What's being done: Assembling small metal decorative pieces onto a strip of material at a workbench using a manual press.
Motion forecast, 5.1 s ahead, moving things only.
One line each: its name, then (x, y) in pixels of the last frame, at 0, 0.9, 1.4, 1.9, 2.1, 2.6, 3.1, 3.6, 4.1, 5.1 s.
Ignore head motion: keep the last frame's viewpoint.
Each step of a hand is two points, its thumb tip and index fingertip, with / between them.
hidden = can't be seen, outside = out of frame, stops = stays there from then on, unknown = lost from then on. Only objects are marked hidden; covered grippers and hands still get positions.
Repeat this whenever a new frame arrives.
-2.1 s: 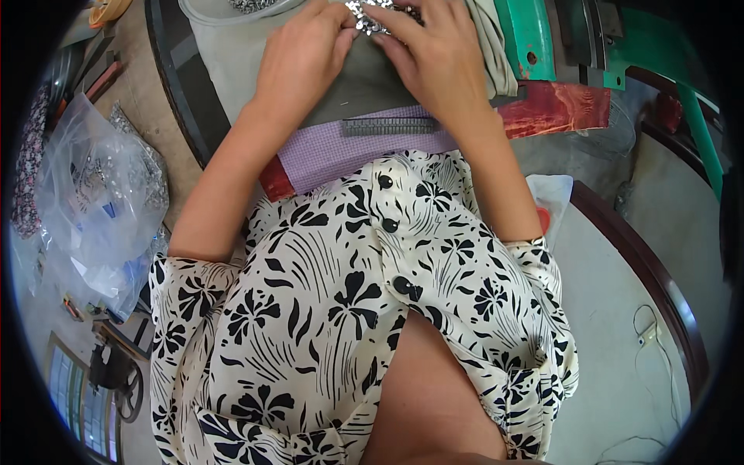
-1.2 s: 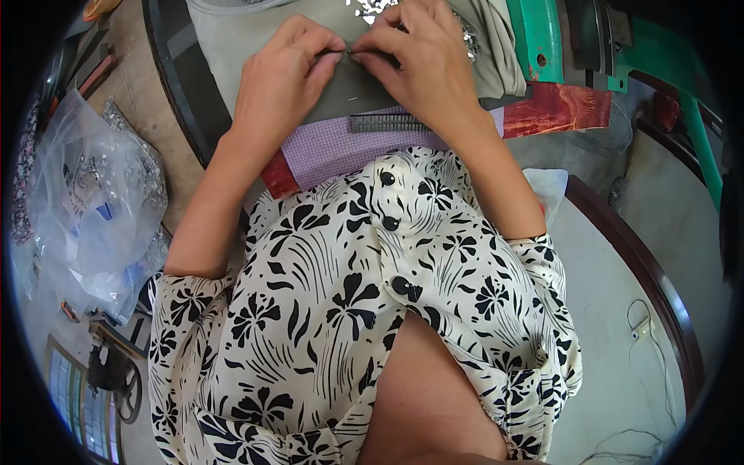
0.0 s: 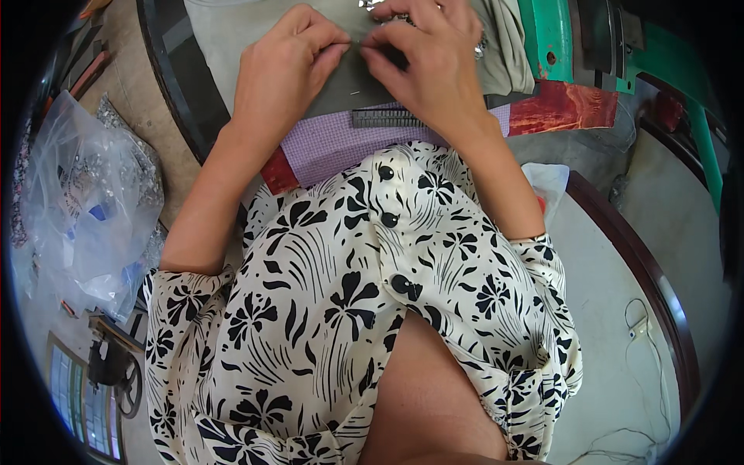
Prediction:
left hand: (334, 49)/(338, 35) (352, 121)/(356, 112) (351, 129)/(352, 112) (350, 120)/(351, 105) (354, 63)/(356, 49) (370, 28)/(368, 21) (331, 46)/(331, 32) (337, 53)/(341, 39) (354, 102)/(352, 91) (362, 39)/(365, 26)
right hand: (372, 52)/(387, 40) (403, 41)/(418, 35) (408, 110)/(408, 102) (410, 73)/(408, 64) (396, 21)/(404, 18) (422, 57)/(425, 51) (386, 27)/(402, 18) (400, 50)/(415, 42) (409, 127)/(411, 119) (411, 62)/(418, 53)

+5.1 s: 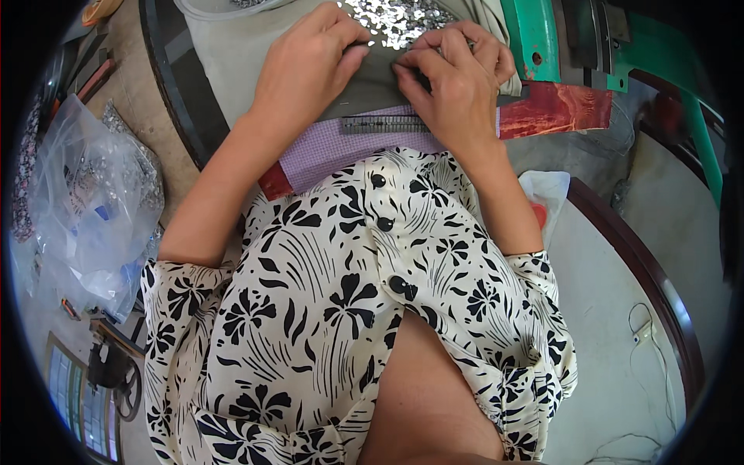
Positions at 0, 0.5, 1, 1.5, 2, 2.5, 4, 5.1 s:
slotted dark metal strip: (386, 124) (382, 123) (381, 124) (393, 121) (383, 122) (382, 121) (387, 122) (365, 125)
left hand: (356, 49)/(358, 36) (352, 55)/(349, 45) (351, 57)/(350, 47) (348, 131)/(346, 121) (345, 131)/(344, 116) (345, 133)/(349, 109) (370, 109)/(368, 93) (358, 75)/(341, 67)
right hand: (402, 70)/(409, 62) (411, 132)/(416, 125) (407, 122)/(409, 114) (388, 37)/(394, 27) (418, 123)/(422, 115) (416, 130)/(418, 117) (399, 77)/(397, 70) (404, 133)/(409, 127)

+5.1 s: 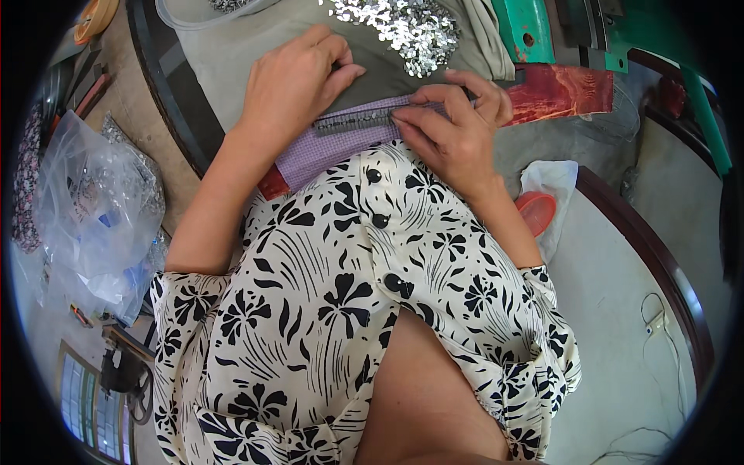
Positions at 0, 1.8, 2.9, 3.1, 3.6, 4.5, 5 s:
slotted dark metal strip: (360, 120) (390, 116) (390, 114) (382, 116) stops
left hand: (350, 71)/(333, 64) (373, 112)/(367, 106) (381, 125)/(380, 111) (380, 129)/(380, 104) (392, 125)/(389, 113) (339, 135)/(336, 118) (344, 130)/(345, 122)
right hand: (401, 126)/(405, 120) (392, 50)/(396, 40) (417, 113)/(413, 101) (418, 87)/(415, 75) (415, 63)/(417, 54) (420, 97)/(424, 91) (418, 120)/(416, 117)

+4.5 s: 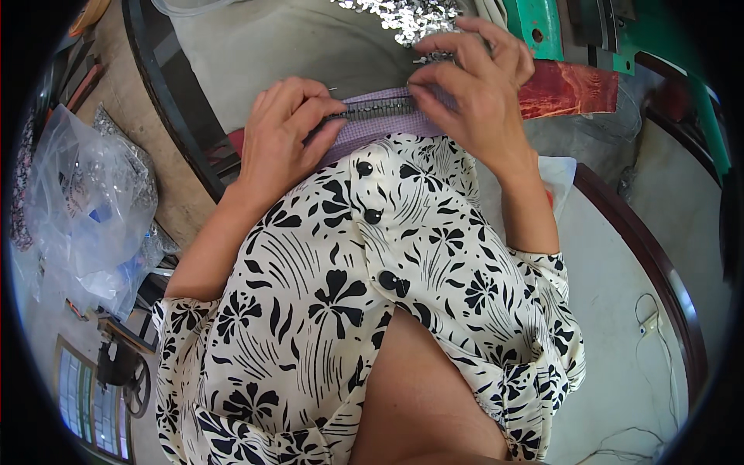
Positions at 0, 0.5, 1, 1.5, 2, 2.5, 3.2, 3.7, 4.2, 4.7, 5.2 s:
slotted dark metal strip: (373, 109) (377, 108) (357, 111) (350, 113) (364, 110) (355, 115) (375, 109) (364, 111) (345, 120) (360, 116) (366, 101)
left hand: (335, 126)/(333, 108) (340, 120)/(341, 112) (333, 130)/(322, 106) (328, 130)/(322, 113) (331, 127)/(325, 111) (330, 130)/(326, 115) (352, 123)/(348, 111) (342, 132)/(331, 108) (325, 143)/(321, 120) (318, 135)/(315, 117) (323, 121)/(322, 100)
right hand: (420, 89)/(424, 83) (417, 112)/(415, 109) (402, 107)/(400, 98) (352, 89)/(355, 83) (362, 78)/(364, 72) (351, 91)/(354, 84) (356, 78)/(358, 75) (360, 85)/(357, 76) (354, 95)/(355, 93) (353, 79)/(354, 71) outside

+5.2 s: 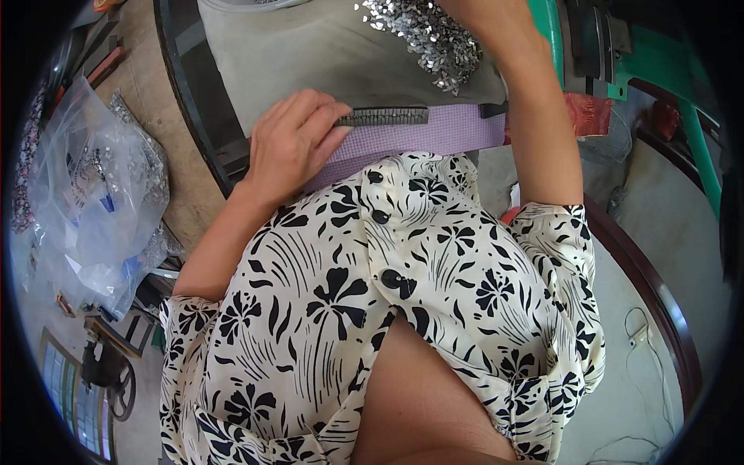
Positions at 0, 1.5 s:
left hand: (340, 133)/(342, 113) (346, 105)/(344, 86)

